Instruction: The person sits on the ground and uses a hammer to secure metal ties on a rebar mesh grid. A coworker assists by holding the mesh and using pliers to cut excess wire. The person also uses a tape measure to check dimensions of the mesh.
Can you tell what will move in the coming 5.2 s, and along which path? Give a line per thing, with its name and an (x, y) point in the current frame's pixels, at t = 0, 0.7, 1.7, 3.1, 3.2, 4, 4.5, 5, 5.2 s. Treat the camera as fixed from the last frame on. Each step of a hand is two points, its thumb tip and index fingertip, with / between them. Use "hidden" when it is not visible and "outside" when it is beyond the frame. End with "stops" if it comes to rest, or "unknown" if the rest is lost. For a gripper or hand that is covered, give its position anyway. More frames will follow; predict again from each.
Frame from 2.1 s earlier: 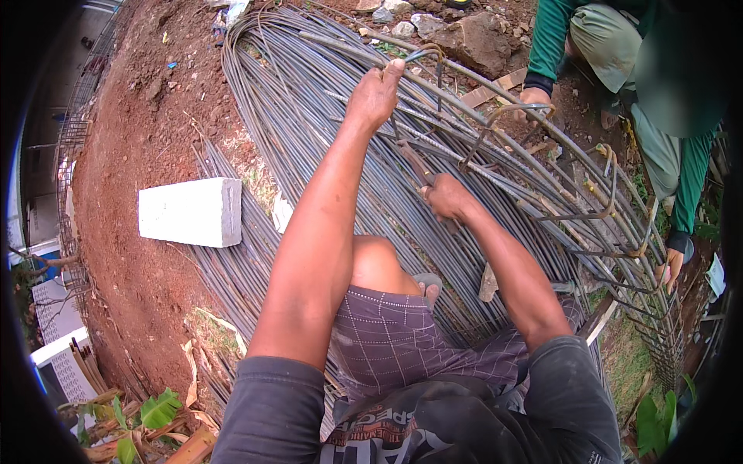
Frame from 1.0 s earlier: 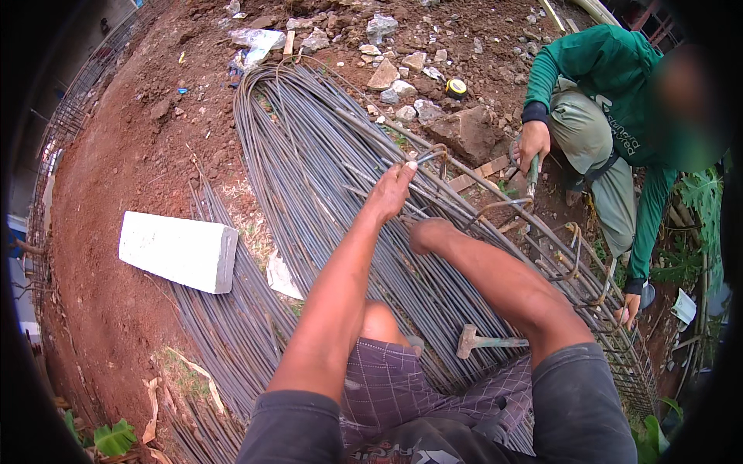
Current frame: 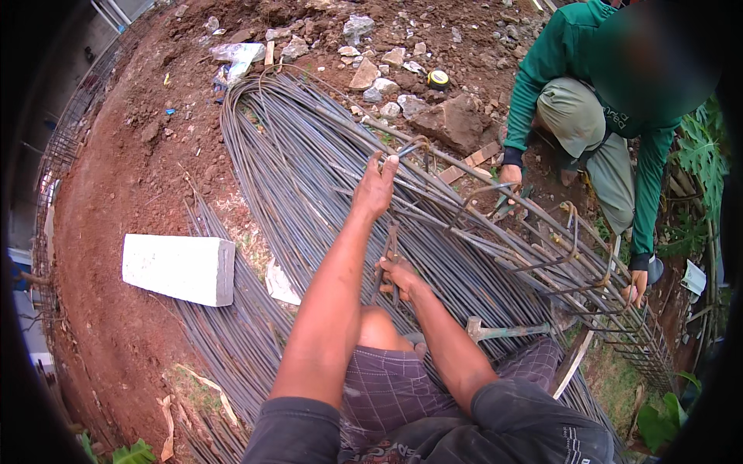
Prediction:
rusty steel pliers: (390, 255) (387, 250) (405, 243) (384, 251) (386, 251) (390, 250) (389, 250) (405, 238) (411, 242)
left hand: (392, 157)/(376, 156) (400, 151)/(372, 149) (397, 152)/(366, 149) (392, 154)/(360, 153) (395, 152)/(364, 154) (392, 154)/(361, 154) (391, 155)/(364, 153) stops
right hand: (378, 261)/(380, 263) (374, 253)/(378, 246) (399, 254)/(401, 255) (378, 273)/(383, 249) (379, 272)/(385, 247) (383, 275)/(387, 250) (382, 263)/(381, 250) (401, 256)/(409, 270) (412, 262)/(421, 258)

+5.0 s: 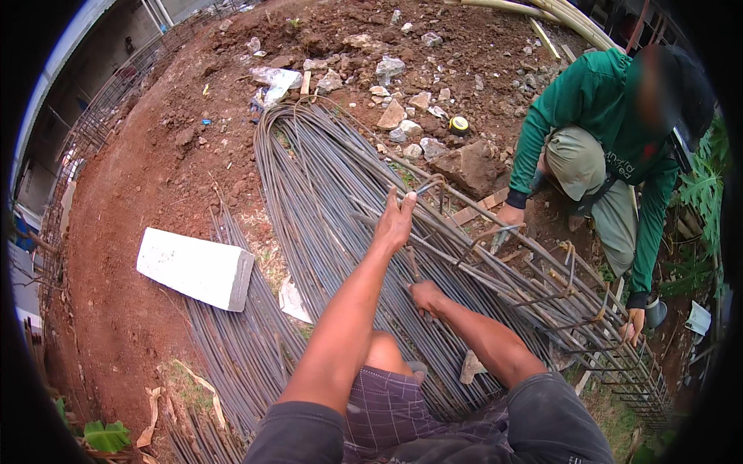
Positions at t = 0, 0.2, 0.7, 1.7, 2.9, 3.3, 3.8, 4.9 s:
rusty steel pliers: (414, 271) (418, 276) (410, 286) (459, 298) hidden hidden (433, 339) (433, 339)
green-handled hammer: (476, 367) (476, 367) (476, 367) (476, 367) (502, 370) (502, 363) (501, 366) (461, 361)
square rebar stirrup: (488, 249) (488, 249) (488, 249) (488, 249) (488, 249) (490, 241) (499, 247) (511, 273)
left hand: (411, 195)/(387, 192) (412, 196)/(388, 191) (416, 191)/(388, 190) (383, 241)/(375, 253) (464, 268)/(463, 269) (469, 264)/(467, 273) (476, 270)/(474, 277) (493, 233)/(476, 251)
right hand: (408, 288)/(415, 302) (419, 294)/(427, 292) (396, 291)/(390, 294) (433, 316)/(435, 313) (471, 381)/(482, 361) (473, 378)/(484, 358) (474, 379)/(486, 361) (438, 362)/(450, 353)

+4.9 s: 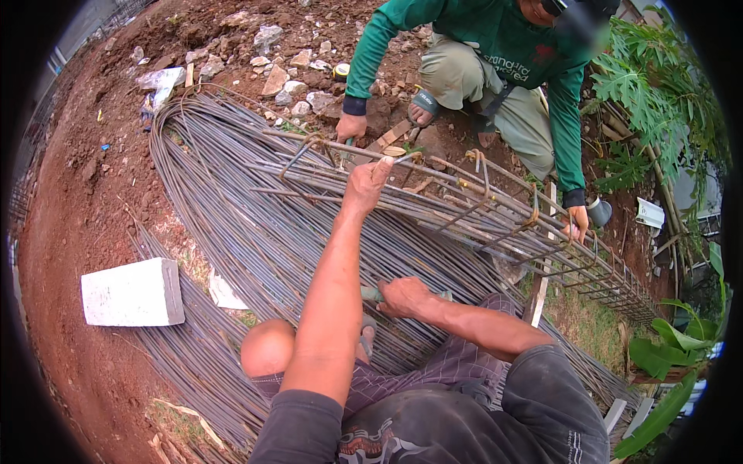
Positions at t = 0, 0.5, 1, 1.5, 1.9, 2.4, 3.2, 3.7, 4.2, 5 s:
green-handled hammer: (383, 295) (387, 264) (393, 268) (419, 270) (406, 298) (392, 228) (389, 250) (392, 264) (399, 297) (402, 296)
square rebar stirrup: (392, 180) (401, 169) (420, 169) (408, 174) (433, 181) (435, 177) (427, 172) (414, 174) (434, 175) (428, 191)
long rebar cage: (475, 205) (472, 201) (482, 199) (481, 202) (495, 202) (492, 199) (481, 199) (472, 199) (486, 200) (482, 203)
left hand: (389, 159)/(379, 183) (395, 147)/(378, 173) (391, 154)/(377, 183) (393, 153)/(382, 177) (384, 185)/(373, 194) (389, 202)/(375, 205) (405, 193)/(388, 199) (407, 193)/(387, 198) (400, 191)/(379, 202) (406, 222)/(382, 223)
right hand: (379, 306)/(389, 293) (385, 274)/(400, 264) (392, 279)/(408, 266) (404, 281)/(403, 278) (387, 302)/(388, 302) (370, 234)/(382, 230) (371, 255)/(377, 249) (379, 277)/(384, 269) (385, 313)/(389, 309) (390, 309)/(392, 305)

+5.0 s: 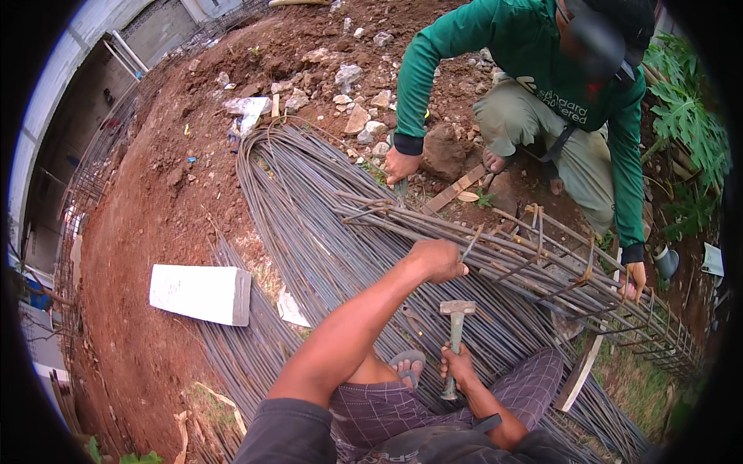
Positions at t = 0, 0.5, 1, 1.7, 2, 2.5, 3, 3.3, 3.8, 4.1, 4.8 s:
square rebar stirrup: (470, 251) (469, 246) (466, 220) (457, 229) (459, 221) (466, 213) (473, 213) (477, 218) stops
long rebar cage: (531, 261) (530, 256) (521, 250) (518, 246) (517, 246) (529, 248) (523, 251) (524, 251) (526, 252) (524, 253) (530, 254)
left hand: (466, 271)/(445, 269) (461, 267)/(446, 264) (454, 223)/(434, 228) (438, 236)/(421, 237) (439, 224)/(422, 223) (451, 217)/(438, 218) (469, 212)/(462, 221) (480, 219)/(469, 221) (484, 217)/(477, 209) (485, 211)/(478, 204) (490, 213)/(470, 195)
right hand: (443, 350)/(446, 347) (442, 350)/(445, 349) (436, 348)/(438, 349) (429, 346)/(431, 348) (460, 337)/(465, 329) (604, 292)/(605, 291) (586, 283)/(592, 280) stops

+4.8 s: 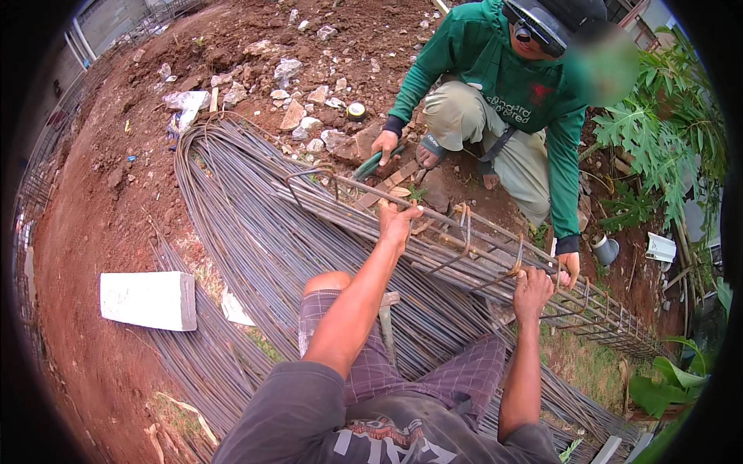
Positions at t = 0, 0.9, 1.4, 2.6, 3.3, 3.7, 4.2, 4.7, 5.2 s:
green-handled hammer: (387, 324) (387, 324) (387, 324) hidden (385, 324) (377, 285) (361, 253) (333, 248) (356, 253)
square rebar stirrup: (311, 191) (306, 203) (302, 189) (298, 194) (275, 210) stops
square rebar stirrup: (406, 217) (392, 235) (400, 217) (354, 200) (245, 217) stops
left hand: (418, 210)/(399, 193) (306, 193)/(290, 189) (297, 178)/(290, 182) (301, 184)/(299, 189) (401, 213)/(402, 193) (424, 224)/(417, 215) (432, 234)/(427, 228) stops
right hand: (521, 271)/(526, 271) (393, 264)/(405, 252) (399, 223)/(393, 236) (344, 199)/(340, 216) (380, 344)/(392, 332) (372, 287)/(377, 285) (352, 243)/(355, 245) (316, 241)/(324, 243) (342, 246)/(347, 245)

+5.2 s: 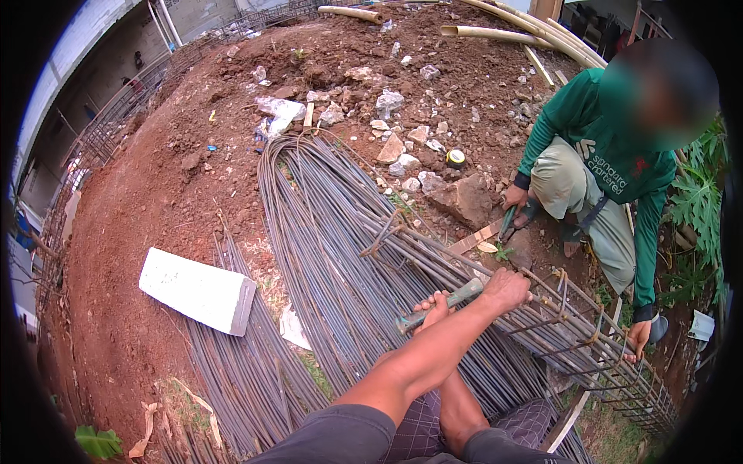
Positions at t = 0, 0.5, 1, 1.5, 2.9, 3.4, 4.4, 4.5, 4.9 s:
green-handled hammer: (450, 300) (425, 272) (397, 254) (424, 264) (424, 354) (424, 354) (424, 354) (424, 354) (425, 363)
square rebar stirrup: (377, 238) (377, 238) (377, 238) (377, 238) (311, 221) (294, 228) (305, 226) (307, 226) (321, 235)
square rebar stirrup: (387, 235) (387, 235) (387, 235) (387, 235) (322, 223) (314, 228) (320, 234) stops
long rebar cage: (546, 316) (550, 316) (557, 320) (549, 321) (522, 325) (509, 306) (539, 321) stops
left hand: (530, 297)/(520, 293) (529, 303)/(518, 298) (536, 303)/(525, 298) (530, 299)/(531, 294) (312, 219)/(311, 226) (283, 225)/(304, 232) (305, 228)/(319, 242) (298, 232)/(315, 244) (307, 251)/(301, 244)
right hand: (438, 291)/(442, 291) (419, 286)/(414, 291) (372, 267)/(382, 265) (389, 268)/(398, 267) (446, 320)/(458, 280) (447, 292)/(451, 269) (439, 388)/(448, 360) (438, 395)/(449, 368) (420, 391)/(440, 371)

